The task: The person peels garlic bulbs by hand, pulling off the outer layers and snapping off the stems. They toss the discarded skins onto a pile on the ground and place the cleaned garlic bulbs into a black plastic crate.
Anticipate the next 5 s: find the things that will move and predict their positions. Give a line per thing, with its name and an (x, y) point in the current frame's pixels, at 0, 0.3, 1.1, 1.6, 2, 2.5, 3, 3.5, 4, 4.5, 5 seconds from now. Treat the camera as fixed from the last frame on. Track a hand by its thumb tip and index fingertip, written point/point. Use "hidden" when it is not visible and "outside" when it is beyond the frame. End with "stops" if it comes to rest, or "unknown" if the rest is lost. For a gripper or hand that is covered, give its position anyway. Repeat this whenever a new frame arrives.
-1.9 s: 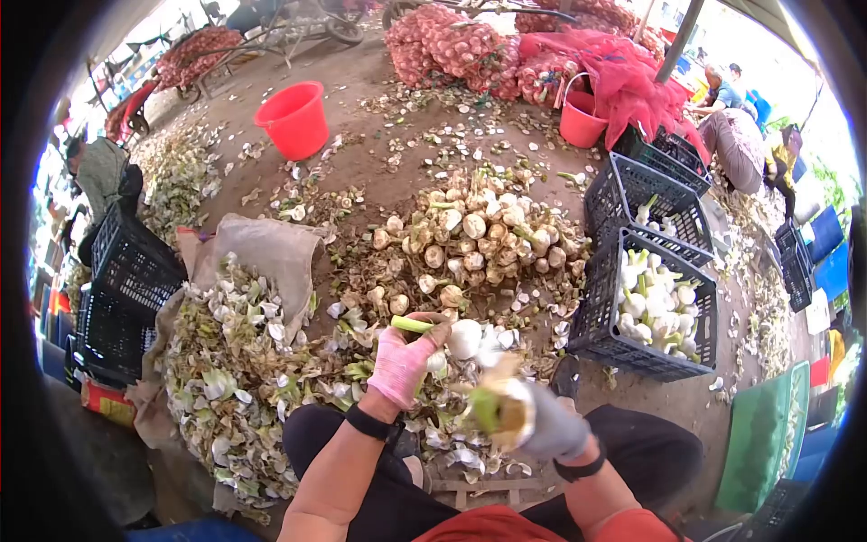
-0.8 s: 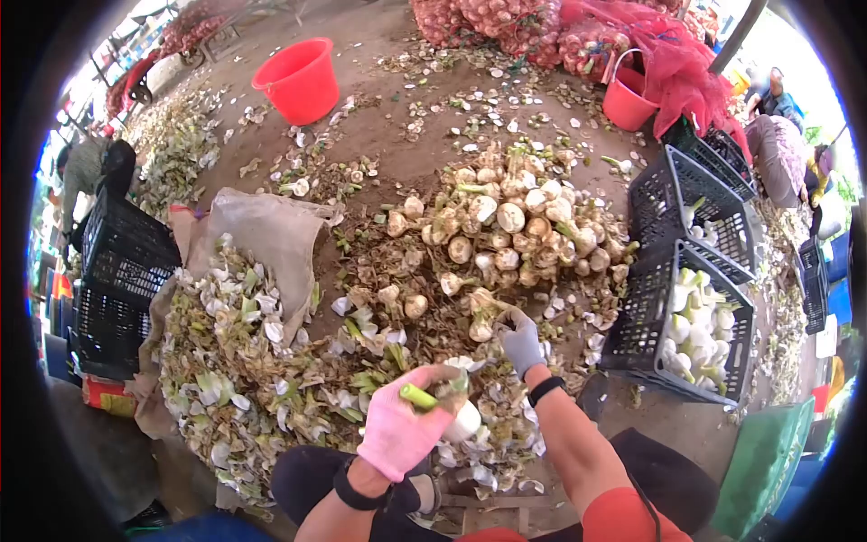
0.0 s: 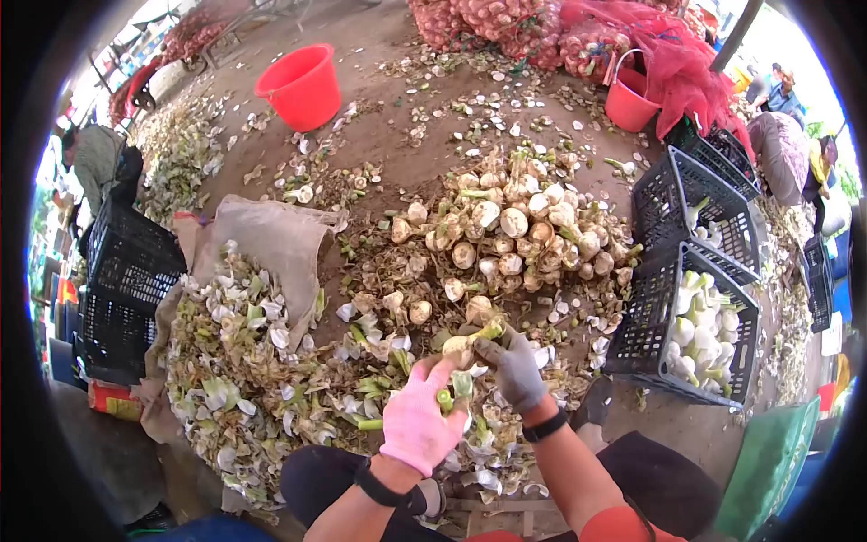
peeled white garlic with green stem: (458, 411) (469, 429) (495, 508) (520, 453) (545, 504) (531, 466) (567, 444) (640, 445) (624, 452) (622, 469) (592, 433)
garlic bulb with long green stem: (461, 348) (485, 383) (519, 432) (530, 410) (532, 430) (524, 367) (564, 404) (616, 418) (593, 410) (602, 436) (582, 399)
left hand: (464, 403)/(459, 357) (483, 420)/(475, 369) (476, 464)/(532, 433) (531, 429)/(529, 404) (509, 455)/(517, 430) (498, 420)/(516, 385) (560, 396)/(556, 366) (622, 404)/(616, 379) (585, 403)/(590, 393) (538, 347)/(539, 336) (602, 364)/(588, 319)
right hand: (478, 338)/(473, 320) (519, 374)/(498, 346) (563, 423)/(556, 406) (565, 420)/(559, 401) (525, 427)/(511, 415) (587, 472)/(591, 405) (601, 405)/(574, 389) (662, 422)/(612, 373) (640, 415)/(592, 370) (652, 438)/(603, 399) (619, 389)/(587, 369)

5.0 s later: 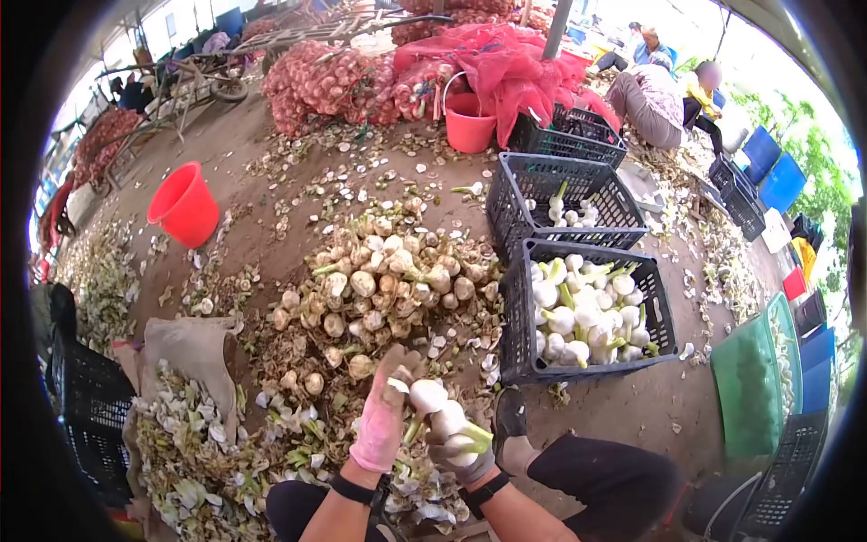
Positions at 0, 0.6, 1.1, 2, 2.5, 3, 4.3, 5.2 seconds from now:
large garlic bulb with green stem: (360, 366) (360, 366) (346, 400) (363, 416) (393, 453) (392, 440) (423, 471) hidden
left hand: (389, 388)/(396, 351) (413, 455)/(421, 439) (326, 431)/(300, 389) (308, 454)/(320, 416) (360, 517)/(369, 450) (362, 490)/(370, 439) (426, 506)/(416, 474) (416, 460)/(416, 441)
right hand: (472, 401)/(431, 392) (436, 297)/(431, 289) (336, 387)/(330, 364) (375, 439)/(363, 421) (398, 392)/(392, 377) (401, 465)/(393, 447) (414, 441)/(411, 434) (532, 318)/(524, 303)

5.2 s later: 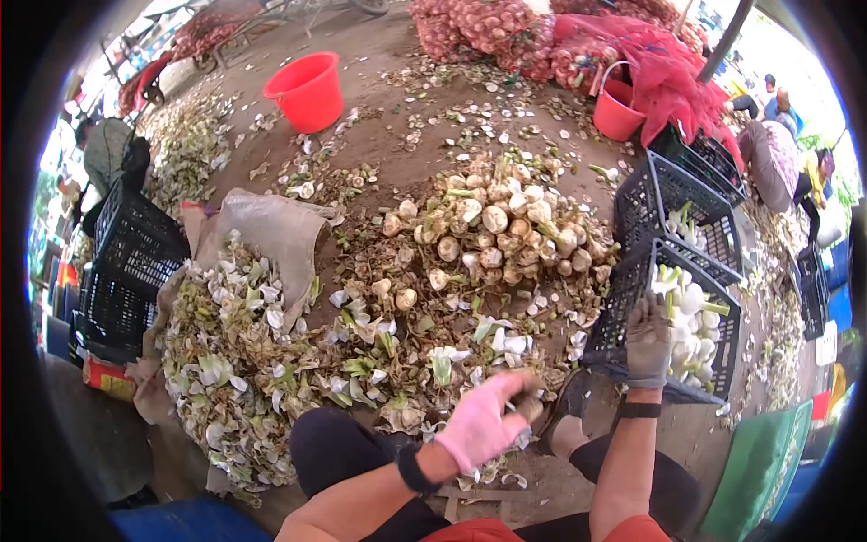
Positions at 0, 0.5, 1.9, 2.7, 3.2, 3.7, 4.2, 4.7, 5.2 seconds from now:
small garlic bulb with green stem: (438, 279) (428, 273) (479, 401) (507, 395) (500, 391) (502, 410) (515, 409) (509, 436) (503, 428)
left hand: (538, 406)/(542, 386) (464, 387)/(473, 363) (496, 418)/(488, 371) (507, 402)/(505, 362) (497, 389)/(509, 369) (497, 429)/(506, 376) (503, 411)/(515, 379) (502, 430)/(517, 409) (499, 416)/(508, 395)
right hand: (660, 309)/(656, 293) (426, 298)/(427, 287) (516, 385)/(512, 358) (539, 378)/(537, 367) (543, 381)/(540, 360) (552, 375)/(547, 351) (547, 410)/(546, 392) (545, 405)/(550, 393) (533, 435)/(529, 416)

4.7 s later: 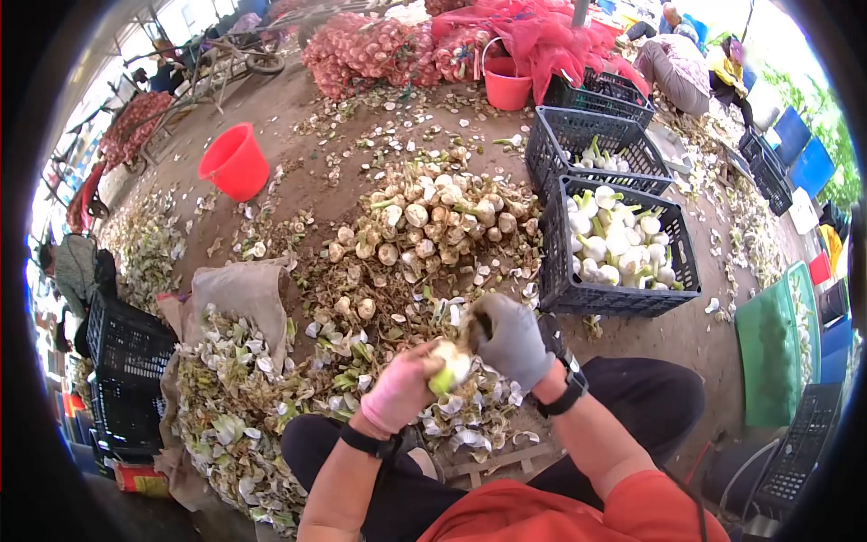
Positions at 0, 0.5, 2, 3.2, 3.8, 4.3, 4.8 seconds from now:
small garlic bulb with green stem: (450, 363) (434, 352) (546, 126) hidden hidden hidden hidden
brown-skinned garlic bulb with short stem: hidden hidden hidden (398, 318) (419, 337) stops
left hand: (441, 360)/(455, 343) (427, 343)/(440, 332) (416, 348)/(402, 326) (408, 339)/(388, 302) (437, 354)/(415, 317) (402, 328)/(416, 313) (431, 348)/(417, 323)
right hand: (475, 331)/(473, 318) (466, 354)/(453, 337) (539, 158)/(536, 159) (412, 307)/(403, 298) (429, 324)/(420, 303) (463, 341)/(444, 305) (453, 342)/(443, 320)

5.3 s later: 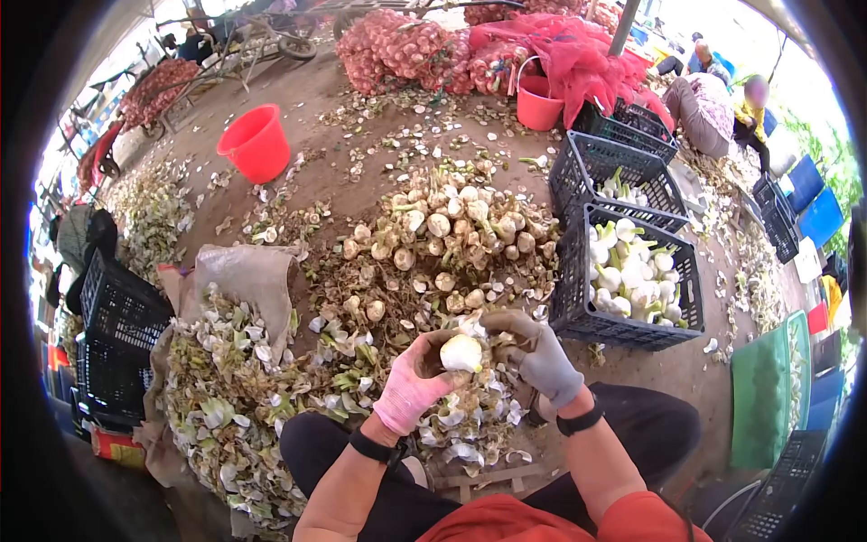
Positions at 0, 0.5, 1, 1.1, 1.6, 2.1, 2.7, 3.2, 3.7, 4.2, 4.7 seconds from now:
brown-skinned garlic bulb with short stem: (461, 354) (459, 363) (461, 361) (461, 357) (482, 365) (605, 209) hidden hidden hidden hidden hidden
round garlic bulb with stem: (475, 298) (475, 298) (475, 298) (475, 298) (475, 298) (475, 298) (462, 309) (442, 332) (439, 340) (450, 340) (478, 365)
left hand: (468, 375)/(459, 335) (456, 360)/(467, 341) (472, 379)/(456, 326) (475, 375)/(455, 323) (491, 386)/(473, 329) (465, 354)/(451, 314) (452, 358)/(450, 325) (446, 357)/(437, 317) (447, 361)/(427, 313) (448, 342)/(448, 323) (473, 378)/(472, 339)
right hand: (495, 353)/(482, 326) (484, 358)/(487, 342) (500, 361)/(488, 346) (495, 362)/(488, 342) (512, 359)/(501, 345) (583, 244)/(580, 228) (476, 318)/(479, 310) (463, 325)/(460, 301) (458, 328)/(451, 310) (491, 343)/(481, 320) (485, 320)/(480, 311)

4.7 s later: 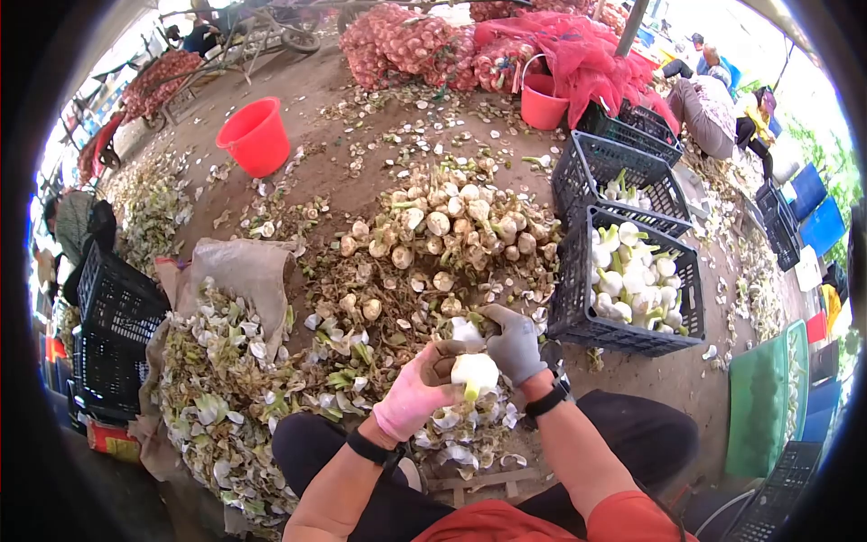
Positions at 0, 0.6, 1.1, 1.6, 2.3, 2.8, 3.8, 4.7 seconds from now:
round garlic bulb with stem: (474, 373) (459, 359) (460, 363) (592, 202) hidden hidden hidden hidden
small garlic bulb with thin stem: (451, 308) (451, 308) (451, 308) (451, 308) (424, 332) (447, 341) (445, 344) (453, 357)
left hand: (469, 386)/(469, 345) (454, 365)/(462, 340) (455, 366)/(451, 336) (461, 356)/(448, 335) (423, 351)/(412, 307) (448, 361)/(436, 319) (461, 359)/(445, 325) (452, 358)/(456, 335)
right hand: (483, 324)/(478, 315) (485, 349)/(480, 339) (488, 368)/(470, 342) (585, 229)/(577, 221) (432, 314)/(430, 310) (458, 320)/(452, 304) (493, 348)/(478, 327) (480, 350)/(473, 334)

